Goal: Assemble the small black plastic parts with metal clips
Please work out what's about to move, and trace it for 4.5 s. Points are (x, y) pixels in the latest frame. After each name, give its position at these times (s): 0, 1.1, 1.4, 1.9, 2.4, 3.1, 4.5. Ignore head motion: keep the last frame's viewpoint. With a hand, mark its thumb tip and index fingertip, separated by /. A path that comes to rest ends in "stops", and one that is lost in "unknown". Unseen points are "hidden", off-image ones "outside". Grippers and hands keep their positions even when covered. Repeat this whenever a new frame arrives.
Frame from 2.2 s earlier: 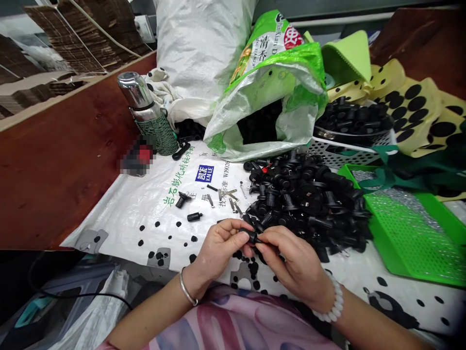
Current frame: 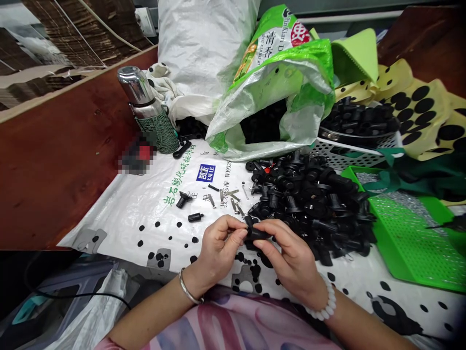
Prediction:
black plastic cylinder: (256, 233) (252, 228) (250, 229) (249, 229) (222, 226) (227, 224) (235, 223)
left hand: (244, 229)/(244, 230) (238, 227)/(240, 226) (237, 231)/(242, 229) (235, 227)/(238, 226) (211, 225)/(214, 222) (211, 188)/(213, 189) (240, 229)/(243, 222)
right hand: (261, 239)/(254, 230) (254, 235)/(247, 226) (253, 224)/(252, 239) (252, 234)/(243, 225) (255, 232)/(251, 215) (294, 226)/(290, 214) (296, 259)/(288, 250)

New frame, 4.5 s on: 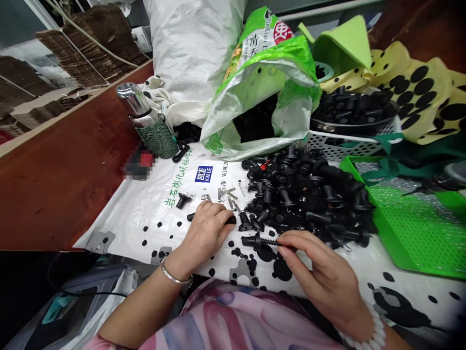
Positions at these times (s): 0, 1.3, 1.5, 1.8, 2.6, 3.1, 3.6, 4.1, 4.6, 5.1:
black plastic cylinder: (231, 220) (254, 243) (256, 245) (245, 253) (247, 256) (248, 244) (243, 249) stops
left hand: (234, 224)/(237, 218) (257, 250)/(262, 237) (254, 252)/(260, 239) (250, 260)/(257, 252) (254, 263)/(256, 255) (243, 246)/(251, 243) (241, 251)/(247, 245) (241, 254)/(246, 244) stops
right hand: (285, 250)/(277, 242) (267, 247)/(264, 250) (266, 246)/(266, 255) (263, 263)/(258, 263) (263, 259)/(263, 270) (262, 248)/(253, 237) (251, 252)/(244, 253) (251, 254)/(247, 257) (253, 257)/(250, 263) (255, 256)/(251, 260)

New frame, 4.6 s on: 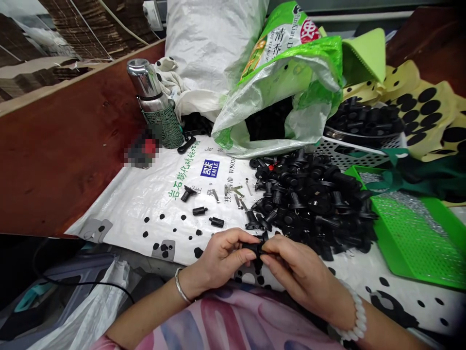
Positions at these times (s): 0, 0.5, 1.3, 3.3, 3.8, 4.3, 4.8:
black plastic cylinder: (252, 248) (252, 250) (245, 245) hidden hidden (194, 219) (191, 218)
right hand: (267, 257)/(264, 262) (267, 256)/(264, 259) (259, 252)/(258, 260) (246, 124)/(246, 119) (252, 121)/(253, 115) (251, 145)/(244, 148) (222, 197)/(209, 192)

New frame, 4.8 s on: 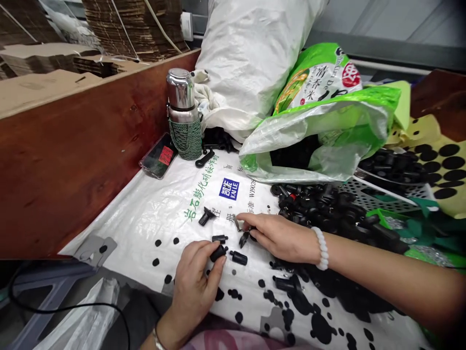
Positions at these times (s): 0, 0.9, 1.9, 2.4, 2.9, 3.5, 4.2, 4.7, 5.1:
black plastic disc: hidden hidden (273, 279) (219, 257) (215, 263) (242, 275) (248, 274) (254, 285) (257, 284)
thin metal clip: (237, 223) (237, 223) (237, 223) (235, 222) (234, 222) (242, 241) (254, 269) hidden hidden
left hand: (219, 257)/(219, 244) (265, 296)/(273, 274) (270, 278)/(271, 268) (222, 269)/(213, 238) (216, 273)/(206, 244) (240, 286)/(245, 258) (248, 288)/(246, 257) (256, 300)/(259, 267) (249, 295)/(260, 263)
right hand: (253, 232)/(236, 220) (263, 287)/(251, 243) (286, 290)/(275, 286) (234, 220)/(240, 221) (239, 228)/(236, 228) (255, 275)/(257, 285) (258, 276)/(254, 273) (263, 285)/(260, 294) (265, 283)/(262, 290)

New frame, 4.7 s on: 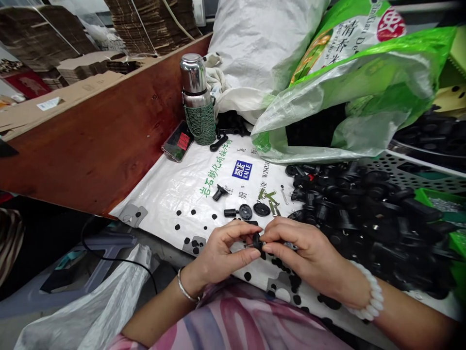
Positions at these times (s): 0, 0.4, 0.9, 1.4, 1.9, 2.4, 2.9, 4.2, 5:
black plastic disc: (258, 243) (261, 242) (257, 240) (265, 248) (260, 253) (273, 249) (269, 255) (272, 261) (293, 246)
left hand: (260, 254)/(264, 230) (254, 252)/(265, 226) (252, 240)/(261, 226) (257, 247)/(267, 248) (255, 247)/(260, 258) (263, 245)/(272, 253) (262, 251)/(270, 252) (264, 256)/(270, 266) (240, 229)/(242, 219)
right hand: (266, 242)/(263, 250) (269, 241)/(266, 247) (266, 252)/(255, 228) (269, 261)/(258, 231) (266, 266)/(252, 239) (274, 268)/(266, 232) (278, 265)/(270, 248) (280, 264)/(271, 257) (300, 248)/(294, 243)

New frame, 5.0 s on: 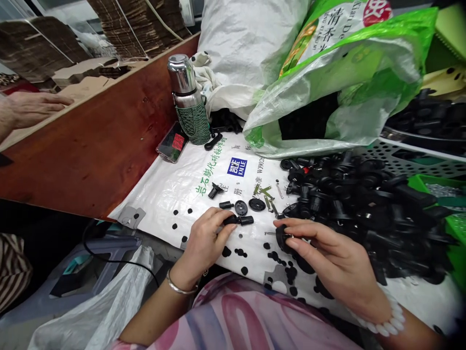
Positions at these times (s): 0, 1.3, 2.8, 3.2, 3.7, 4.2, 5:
black plastic cylinder: (230, 221) (264, 244) hidden hidden hidden hidden hidden
black plastic disc: (284, 238) (275, 245) hidden hidden hidden hidden hidden
thin metal clip: hidden hidden hidden hidden (262, 236) (272, 230) (309, 224)
left hand: (234, 224)/(236, 214) (268, 249)/(276, 242) (226, 212)/(230, 202) (224, 215)/(230, 206) (256, 220)/(261, 218) (264, 227)/(266, 223) (262, 212)/(260, 199)
right hand: (291, 240)/(285, 235) (278, 250)/(277, 253) (290, 201)/(291, 197) (270, 205)/(275, 211) (283, 250)/(270, 251) (286, 237)/(278, 233) (324, 234)/(319, 225)

